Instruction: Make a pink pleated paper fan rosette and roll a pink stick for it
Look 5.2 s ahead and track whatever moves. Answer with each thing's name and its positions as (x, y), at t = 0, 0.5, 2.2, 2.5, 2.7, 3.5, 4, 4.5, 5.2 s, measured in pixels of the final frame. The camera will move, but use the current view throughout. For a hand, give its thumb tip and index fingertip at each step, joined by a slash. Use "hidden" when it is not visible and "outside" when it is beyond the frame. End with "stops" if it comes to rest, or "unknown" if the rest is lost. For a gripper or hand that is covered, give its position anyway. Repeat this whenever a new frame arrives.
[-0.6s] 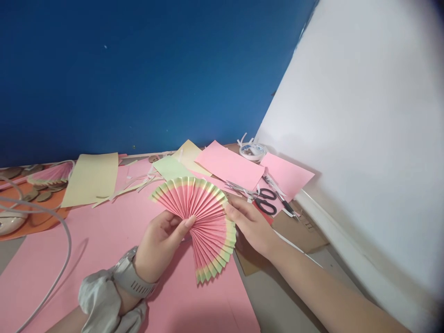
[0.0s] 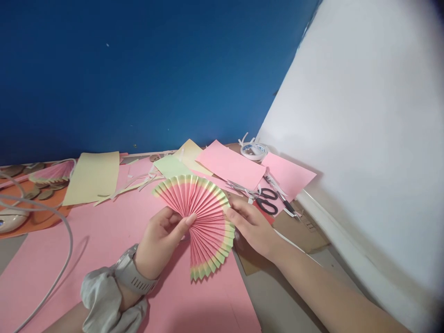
pink pleated paper fan with green rim: (200, 217) (202, 221) (136, 289) (142, 285) (146, 282) (152, 246) (153, 245) (156, 248) (158, 257)
right hand: (226, 206)/(226, 221) (227, 203)/(229, 218) (217, 216)/(217, 225) (193, 257)/(207, 248) (203, 255)/(199, 260) (206, 246)/(202, 248) (213, 252)/(201, 259) (193, 277)/(193, 287) (200, 259)/(200, 269)

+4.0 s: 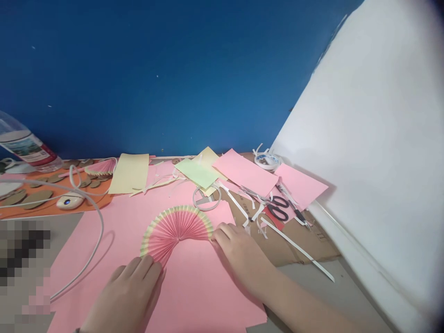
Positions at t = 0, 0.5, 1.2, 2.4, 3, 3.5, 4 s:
pink pleated paper fan with green rim: (176, 232) (179, 235) (181, 242) (182, 243) (188, 251) (188, 258) (193, 260)
left hand: (153, 280)/(159, 286) (182, 270)/(181, 286) (196, 294)/(202, 295) (200, 299)/(216, 296) (186, 246)/(193, 248) (205, 241)/(202, 251) (179, 244)/(185, 256)
right hand: (226, 245)/(215, 250) (209, 262)/(209, 271) (215, 249)/(215, 257) (215, 255)/(215, 262) (227, 252)/(217, 256) (228, 250)/(219, 255) (222, 247)/(219, 253)

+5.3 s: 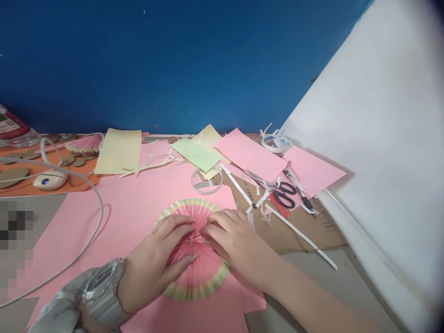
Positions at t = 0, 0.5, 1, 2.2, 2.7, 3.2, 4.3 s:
left hand: (191, 252)/(197, 228) (194, 255)/(200, 233) (191, 248)/(202, 240) (195, 257)/(209, 246) (196, 260)/(209, 250) (197, 262)/(207, 246) (197, 259)/(207, 245)
right hand: (215, 236)/(206, 239) (215, 240)/(209, 247) (218, 239)/(210, 246) (228, 240)/(217, 246) (224, 241)/(213, 248) (224, 241)/(212, 247) (232, 237)/(224, 245)

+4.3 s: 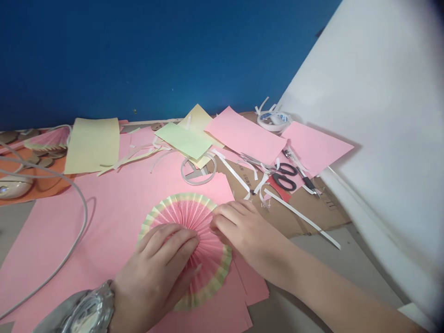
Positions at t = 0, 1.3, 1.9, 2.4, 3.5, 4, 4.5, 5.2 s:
pink pleated paper fan with green rim: (189, 243) (185, 241) (184, 237) (184, 246) (181, 251) (171, 235) (146, 239) (147, 234)
left hand: (191, 259)/(202, 242) (185, 260)/(203, 243) (181, 260)/(199, 245) (179, 248)/(189, 229) (160, 219)/(163, 213) (91, 207)/(111, 207) outside (186, 262)/(170, 217)
right hand: (229, 231)/(221, 240) (231, 232)/(223, 242) (236, 228)/(227, 237) (231, 225)/(230, 236) (235, 223)/(232, 234) (230, 211)/(228, 222) (203, 225)/(204, 234) (202, 222)/(199, 233)

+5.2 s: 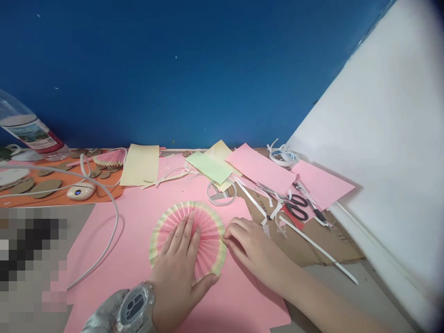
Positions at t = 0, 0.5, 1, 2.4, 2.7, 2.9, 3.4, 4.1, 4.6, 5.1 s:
pink pleated paper fan with green rim: (188, 240) (187, 241) (174, 231) (159, 225) stops
thin white tape roll: (221, 192) (221, 192) (221, 192) (221, 192) (221, 192) (221, 194) (225, 213) (226, 243) (231, 243) (225, 238)
right hand: (230, 237)/(229, 246) (229, 238)/(229, 247) (213, 229)/(212, 238) unknown

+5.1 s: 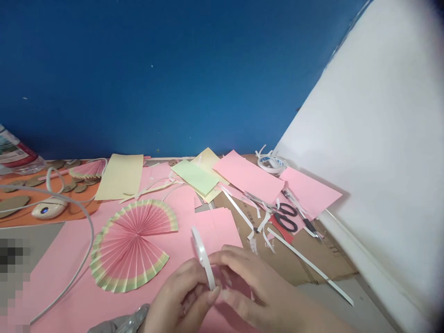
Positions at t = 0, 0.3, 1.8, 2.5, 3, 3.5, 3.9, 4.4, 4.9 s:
thin white tape roll: (204, 259) (213, 255) (207, 233) (207, 232) stops
light green paper sheet: (194, 178) (194, 178) (194, 178) (194, 178) (190, 177) (175, 202) (168, 237) (178, 292) (208, 253)
right hand: (220, 290)/(211, 276) (219, 284)/(225, 288) (238, 242)/(223, 240) (237, 245)/(223, 243) (201, 197)/(205, 180) (205, 211)/(188, 201) (209, 234)/(192, 232) (234, 288)/(213, 302) unknown

